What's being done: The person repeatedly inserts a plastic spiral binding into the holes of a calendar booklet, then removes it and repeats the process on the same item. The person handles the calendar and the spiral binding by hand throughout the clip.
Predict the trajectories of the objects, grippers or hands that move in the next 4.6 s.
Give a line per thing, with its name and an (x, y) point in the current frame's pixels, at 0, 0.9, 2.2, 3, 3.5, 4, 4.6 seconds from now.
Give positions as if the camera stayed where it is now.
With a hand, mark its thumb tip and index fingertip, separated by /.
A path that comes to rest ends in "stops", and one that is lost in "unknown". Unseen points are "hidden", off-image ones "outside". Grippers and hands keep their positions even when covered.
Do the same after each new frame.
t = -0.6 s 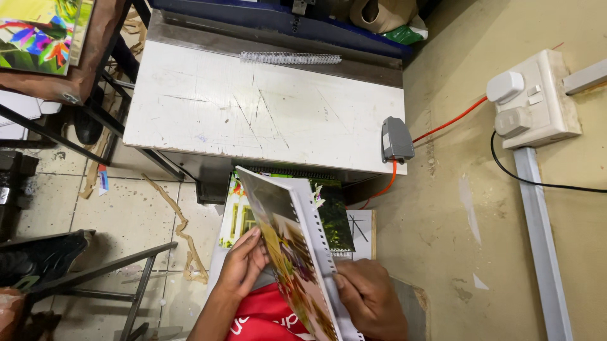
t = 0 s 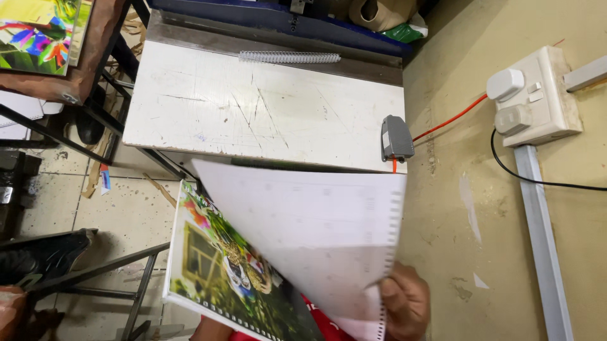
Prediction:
calendar booklet with leopard picture: (261, 260) (280, 250) (275, 155) (281, 114) (275, 146) stops
white spiral binding: (289, 57) (289, 57) (289, 57) (289, 57) (289, 57) (276, 72) (296, 36)
white spiral binding: (287, 59) (287, 59) (287, 59) (287, 59) (287, 59) (271, 80) (265, 76)
left hand: (241, 234)/(258, 233) (207, 229)/(220, 230) (228, 188)/(228, 179) (235, 127)/(230, 118) (231, 166)/(229, 165) (235, 165)/(233, 159) (233, 168)/(228, 159)
right hand: (385, 281)/(365, 289) (335, 232)/(335, 212) (339, 169)/(339, 157) (327, 145)/(335, 131) (329, 147)/(352, 122) (305, 71)/(288, 56) (319, 88)/(304, 78)

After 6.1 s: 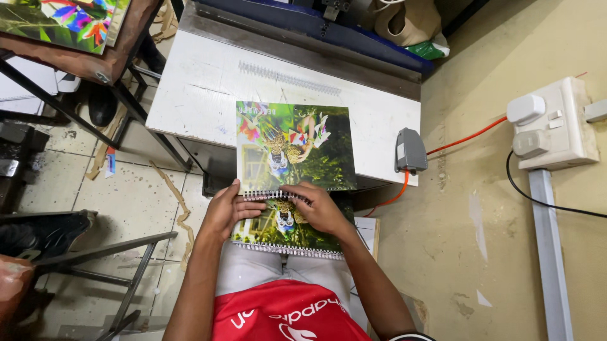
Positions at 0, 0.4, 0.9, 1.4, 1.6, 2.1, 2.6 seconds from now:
white spiral binding: (285, 195) (285, 194) (287, 195) (302, 192) (306, 193) (303, 194) (300, 194)
left hand: (237, 182)/(246, 189) (239, 185)/(249, 193) (248, 189)/(254, 194) (250, 192)/(252, 192) (256, 194)/(253, 193) stops
right hand: (295, 200)/(281, 186) (295, 198)/(281, 184) (295, 200)/(281, 185) (354, 197)/(369, 185) (333, 201)/(331, 199) (347, 191)/(348, 196) (344, 187)/(343, 192)

